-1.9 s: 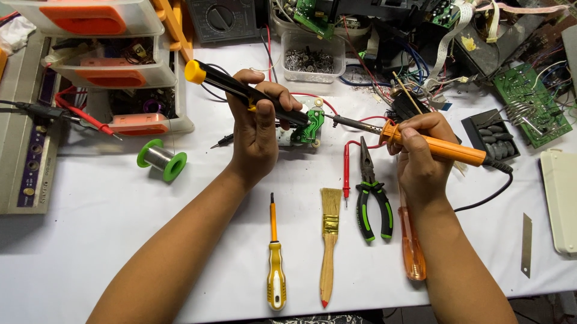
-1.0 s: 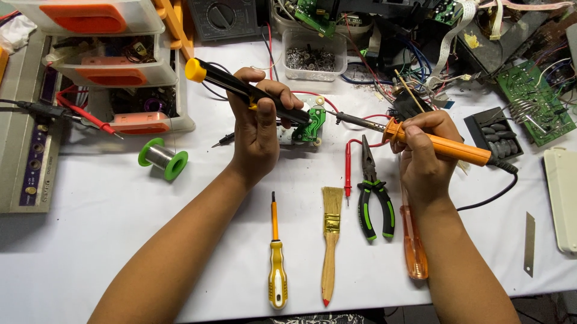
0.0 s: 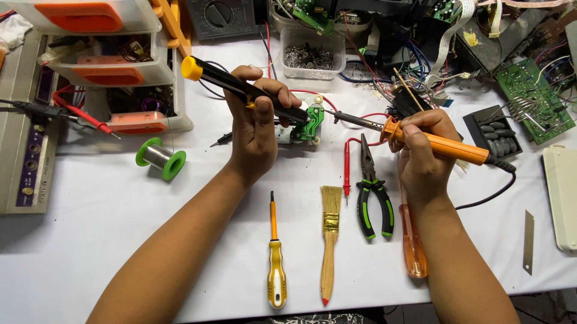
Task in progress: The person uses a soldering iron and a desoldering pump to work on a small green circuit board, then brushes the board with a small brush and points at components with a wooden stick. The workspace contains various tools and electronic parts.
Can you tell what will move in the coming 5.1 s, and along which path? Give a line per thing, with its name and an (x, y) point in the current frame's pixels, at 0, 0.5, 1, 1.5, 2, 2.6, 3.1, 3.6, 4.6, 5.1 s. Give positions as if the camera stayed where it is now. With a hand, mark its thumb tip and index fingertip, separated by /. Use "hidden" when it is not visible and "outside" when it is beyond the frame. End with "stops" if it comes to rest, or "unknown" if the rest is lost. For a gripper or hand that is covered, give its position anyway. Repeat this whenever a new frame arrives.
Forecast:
orange soldering iron: (411, 138) (411, 138) (413, 138) (413, 138) (411, 135) (397, 139) (392, 136) stops
black and yellow desoldering pump: (246, 92) (246, 92) (247, 92) (247, 92) (245, 87) (238, 82) (241, 83) stops
left hand: (258, 103)/(261, 78) (259, 103)/(262, 78) (259, 102)/(262, 77) (259, 102)/(262, 77) (260, 96)/(260, 74) (251, 92)/(254, 69) (258, 94)/(258, 74) (256, 99)/(262, 75) stops
right hand: (411, 129)/(408, 125) (411, 129)/(408, 125) (415, 129)/(411, 125) (414, 128)/(410, 126) (412, 125)/(409, 126) (394, 124)/(391, 131) (390, 121)/(388, 131) (393, 124)/(385, 126) stops

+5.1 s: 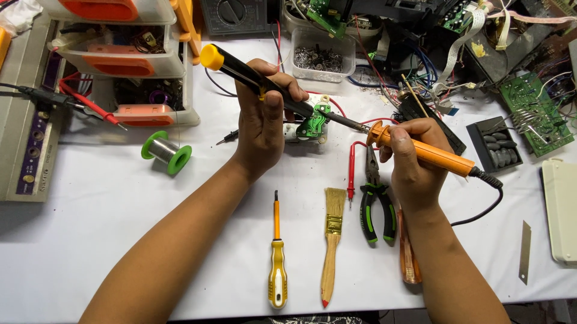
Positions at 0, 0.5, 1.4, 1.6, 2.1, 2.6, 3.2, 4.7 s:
orange soldering iron: (398, 142) (398, 143) (397, 143) (396, 143) (398, 143) (402, 143) (414, 140) (414, 142)
right hand: (403, 131)/(392, 132) (399, 128)/(397, 137) (398, 130)/(395, 139) (396, 130)/(394, 138) (399, 130)/(395, 139) (401, 129)/(397, 139) (419, 126)/(413, 133) (418, 128)/(407, 133)

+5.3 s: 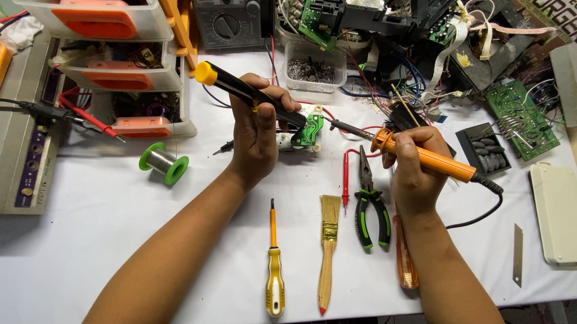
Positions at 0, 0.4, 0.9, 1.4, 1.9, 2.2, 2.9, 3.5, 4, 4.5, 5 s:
orange soldering iron: (403, 149) (403, 150) (403, 149) (404, 148) (403, 149) (407, 149) (417, 148) (416, 150) (385, 160) (379, 165) (378, 164)
black and yellow desoldering pump: (252, 97) (252, 97) (251, 96) (251, 96) (251, 96) (251, 96) (235, 86) (202, 121) (208, 128) (218, 122) (220, 126)
left hand: (262, 108)/(268, 86) (262, 108)/(268, 86) (261, 107)/(267, 86) (262, 106)/(268, 86) (262, 106)/(268, 86) (262, 107)/(268, 86) (245, 97)/(249, 76) (217, 133)/(215, 103) (214, 138)/(219, 111) (231, 130)/(230, 113) (236, 134)/(235, 118)
right hand: (405, 134)/(395, 140) (405, 135)/(396, 139) (407, 136)/(397, 139) (406, 135)/(398, 139) (407, 136)/(397, 138) (409, 136)/(400, 138) (421, 135)/(414, 141) (417, 132)/(411, 142) (385, 145)/(375, 153) (375, 149)/(367, 155) (375, 151)/(367, 156)

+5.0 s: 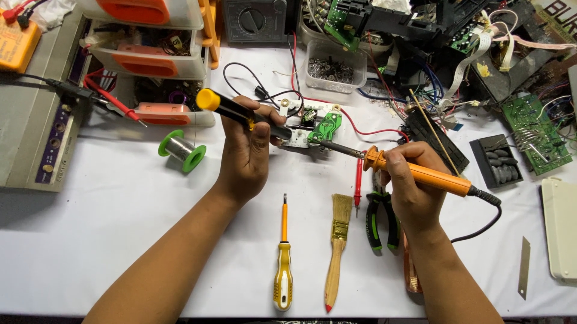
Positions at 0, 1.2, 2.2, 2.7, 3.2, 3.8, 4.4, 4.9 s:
black and yellow desoldering pump: (245, 116) (256, 126) (257, 126) (257, 126) (249, 123) (246, 122) stops
left hand: (261, 125)/(260, 109) (271, 136)/(271, 117) (269, 138)/(271, 117) (271, 137)/(271, 117) (260, 133)/(262, 111) (254, 133)/(259, 111) stops

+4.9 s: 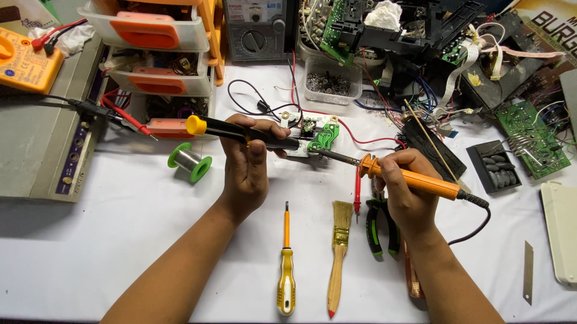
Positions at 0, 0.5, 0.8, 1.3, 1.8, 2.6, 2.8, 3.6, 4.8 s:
orange soldering iron: (390, 173) (394, 172) (401, 170) (410, 167) (408, 170) (401, 170) stops
black and yellow desoldering pump: (244, 134) (243, 135) (243, 135) (241, 135) (254, 139) (260, 139) stops
left hand: (254, 144)/(258, 124) (253, 144)/(257, 123) (252, 144)/(255, 123) (251, 145)/(254, 123) (263, 150)/(263, 127) (270, 151)/(270, 128) stops
right hand: (386, 158)/(377, 164) (396, 157)/(384, 163) (405, 154)/(393, 161) (415, 151)/(400, 158) (415, 151)/(397, 161) (409, 150)/(392, 159) stops

